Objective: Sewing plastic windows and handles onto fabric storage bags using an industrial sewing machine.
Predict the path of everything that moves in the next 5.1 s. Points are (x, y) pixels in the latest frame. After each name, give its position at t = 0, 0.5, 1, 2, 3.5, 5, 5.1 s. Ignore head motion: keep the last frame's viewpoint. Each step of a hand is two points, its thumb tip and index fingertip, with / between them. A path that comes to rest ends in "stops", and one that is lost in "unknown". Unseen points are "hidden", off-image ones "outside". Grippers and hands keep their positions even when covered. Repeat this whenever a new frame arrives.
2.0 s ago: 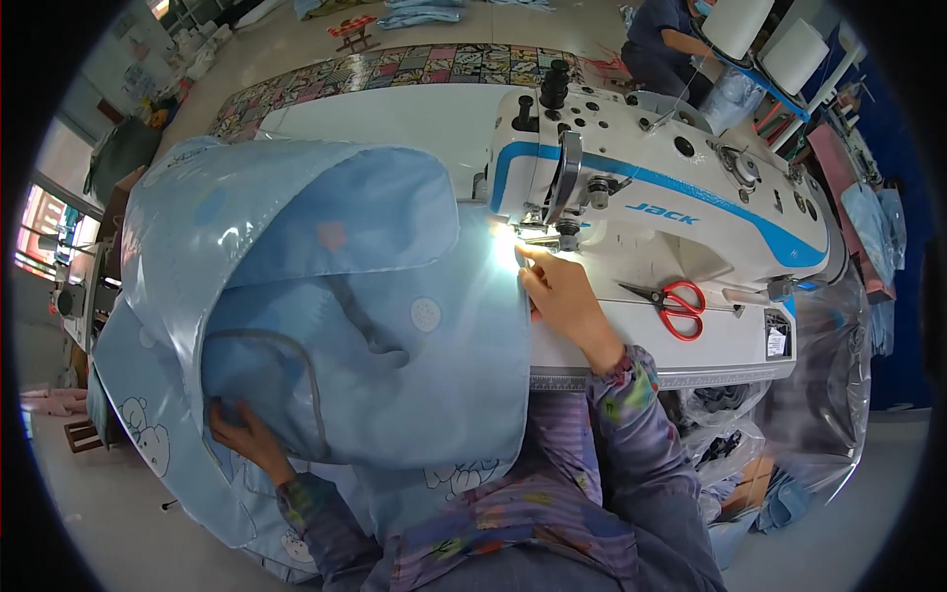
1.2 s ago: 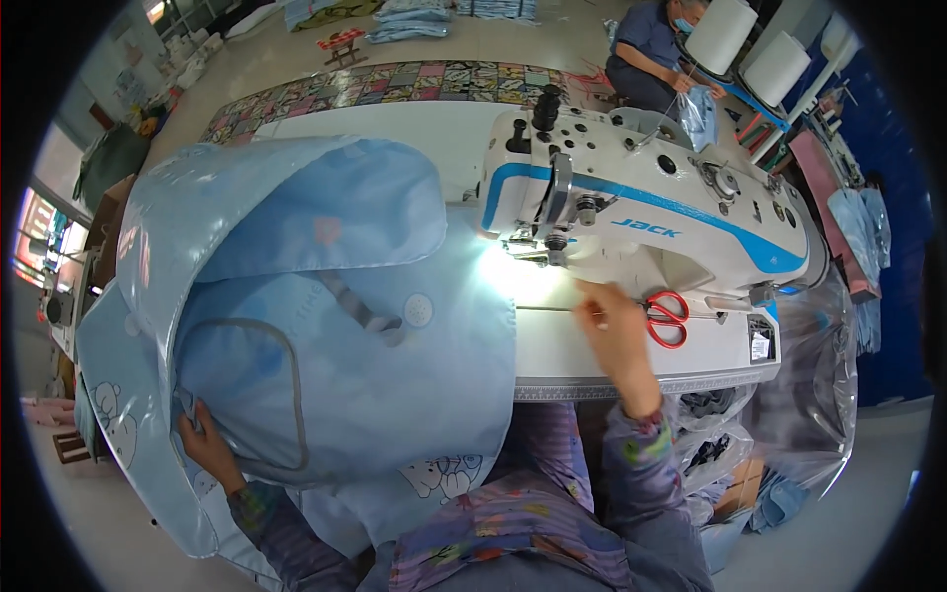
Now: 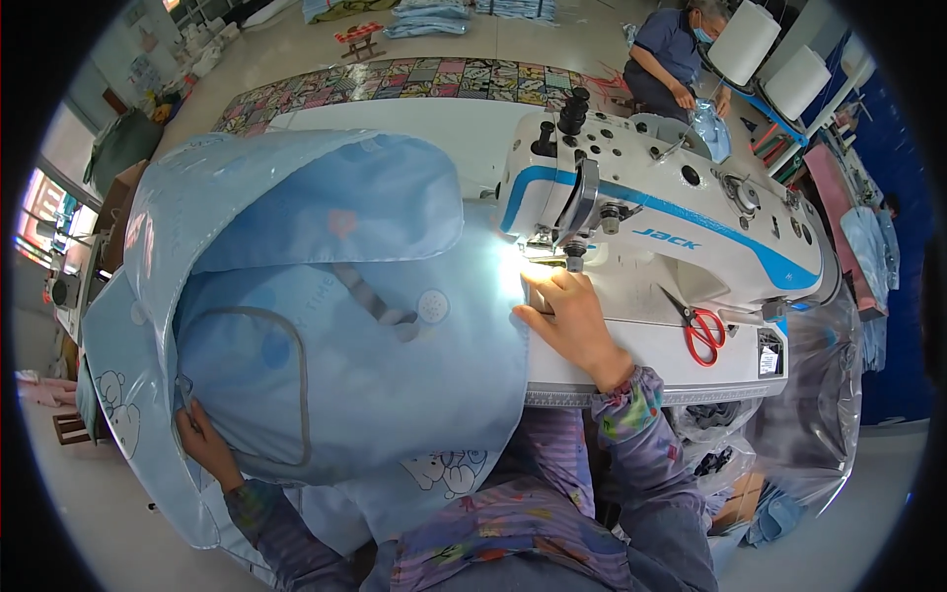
light blue cartoon-print fabric cover: (323, 311) (312, 296) (307, 289) (303, 267) (301, 238) (294, 243) (289, 247)
left hand: (191, 402)/(196, 420) (182, 365)/(185, 383) (181, 316)/(181, 332) (200, 213)/(197, 226) (396, 348)/(418, 339) (503, 313)/(499, 309) (506, 313)/(504, 302)
right hand: (521, 311)/(525, 277) (519, 316)/(524, 276) (518, 323)/(521, 281) (514, 333)/(519, 290) (523, 314)/(520, 279) (376, 424)/(360, 390) (353, 426)/(336, 395)

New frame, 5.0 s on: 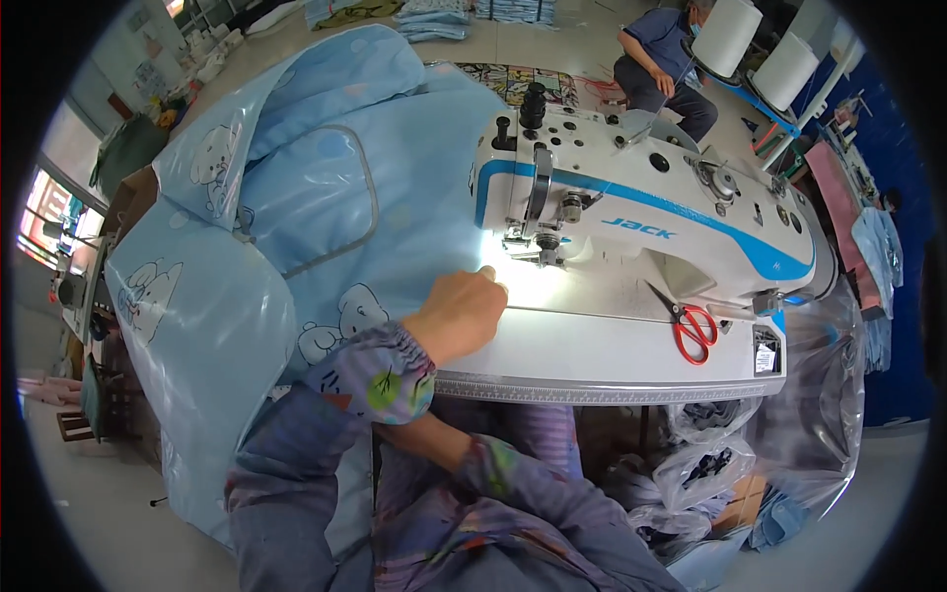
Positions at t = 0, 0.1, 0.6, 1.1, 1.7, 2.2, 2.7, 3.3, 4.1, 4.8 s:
light blue cartoon-print fabric cover: (289, 244) (284, 247) (307, 310) (314, 305) (341, 312) (317, 293) (316, 312) (333, 316) (324, 331) (324, 331)
gray strap tab with black buckle: hidden hidden hidden hidden hidden hidden hidden hidden (568, 370) (524, 325)
left hand: (486, 310)/(483, 307) (490, 310)/(489, 300) (486, 353)/(491, 311) (487, 300)/(487, 275) (260, 309)/(242, 298) (245, 306)/(235, 290) (250, 301)/(241, 275) (249, 323)/(246, 296) (560, 390)/(566, 377) (512, 319)/(527, 329)
right hand: (367, 418)/(351, 385) (345, 421)/(329, 390) (445, 512)/(432, 493) (479, 457)/(465, 441) (448, 450)/(451, 427) (657, 537)/(657, 535) (667, 549)/(665, 547) (684, 461)/(688, 457) (586, 359)/(586, 365) (537, 324)/(528, 305)

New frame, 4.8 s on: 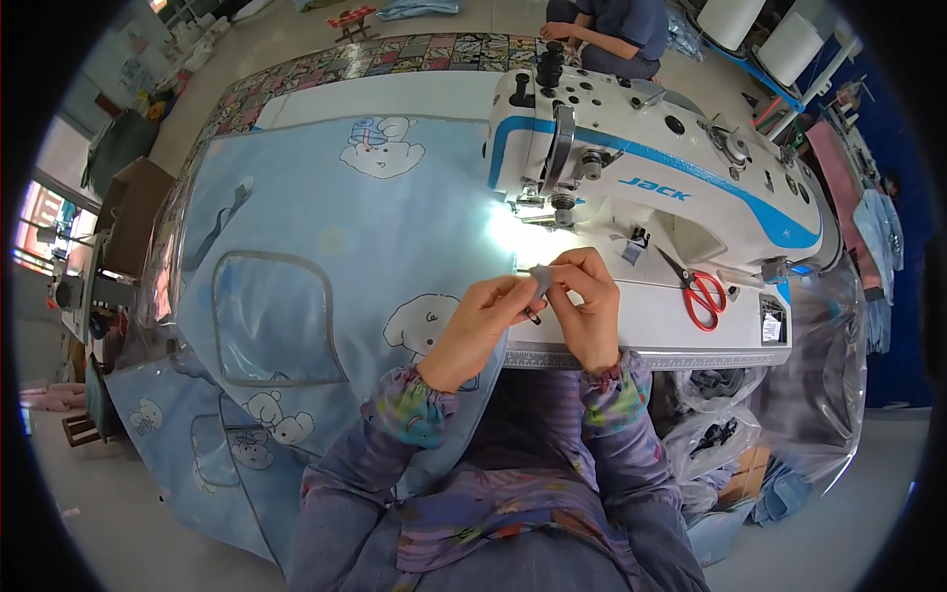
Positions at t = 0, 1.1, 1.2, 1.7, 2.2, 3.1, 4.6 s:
light blue cartoon-print fabric cover: (326, 303) (326, 301) (326, 301) (337, 310) (336, 303) (324, 280) (334, 270)
gray strap tab with black buckle: (539, 289) (502, 274) (501, 270) (513, 267) (512, 256) hidden hidden
left hand: (527, 282)/(542, 293) (477, 293)/(497, 278) (477, 294)/(497, 279) (513, 313)/(513, 279) (506, 301)/(511, 266) (494, 251)/(492, 226) (489, 248)/(488, 228)
right hand: (551, 288)/(542, 268) (513, 300)/(524, 280) (494, 369)/(500, 328) (493, 455)/(474, 422) (539, 279)/(522, 259) (607, 288)/(609, 277) (794, 351)/(787, 364)

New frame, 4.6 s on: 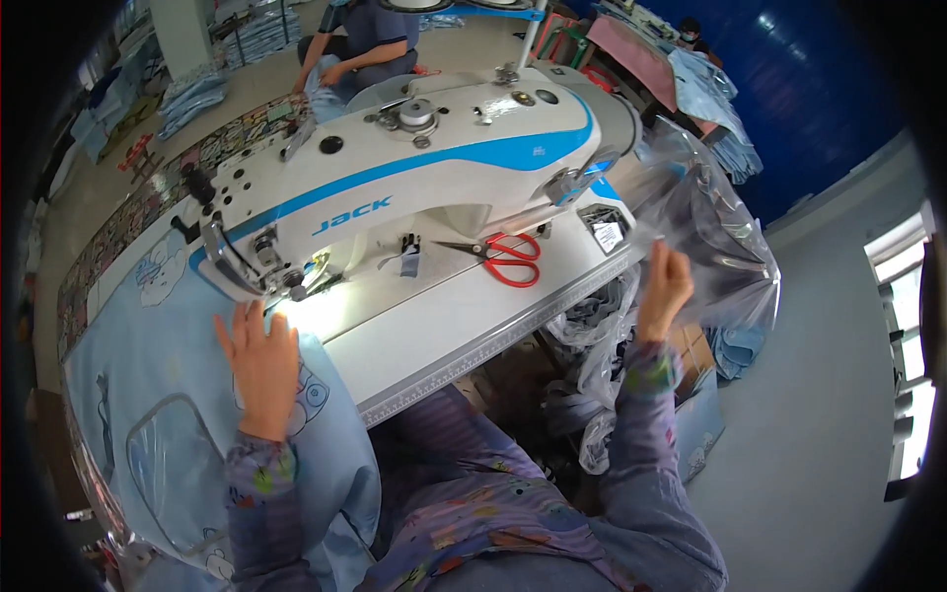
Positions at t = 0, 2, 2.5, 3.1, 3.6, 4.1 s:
light blue cartoon-print fabric cover: (200, 422) (232, 480) (258, 484) (213, 454) stops
left hand: (292, 337)/(281, 319) (348, 547)/(363, 535) (245, 584)/(244, 569) outside outside/(197, 585) (144, 554)/(171, 554)
right hand: (648, 245)/(649, 259) (392, 490)/(379, 478) (438, 520)/(414, 510) (324, 331)/(309, 308) stops

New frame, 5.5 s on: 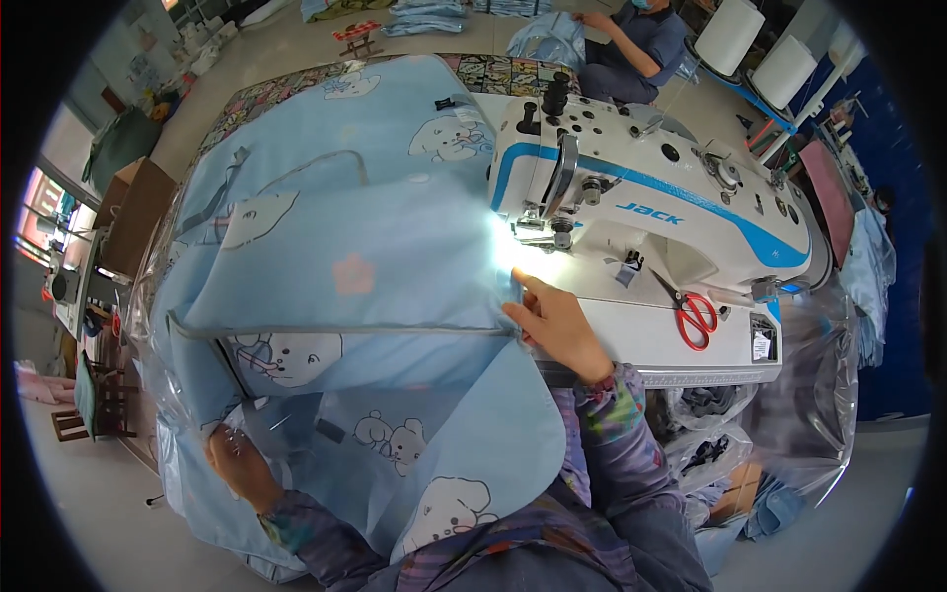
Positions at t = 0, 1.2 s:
light blue cartoon-print fabric cover: (348, 311) (317, 286)
left hand: (234, 435)/(223, 422) (282, 75)/(253, 25)
right hand: (507, 311)/(515, 273) (531, 290)/(496, 257)

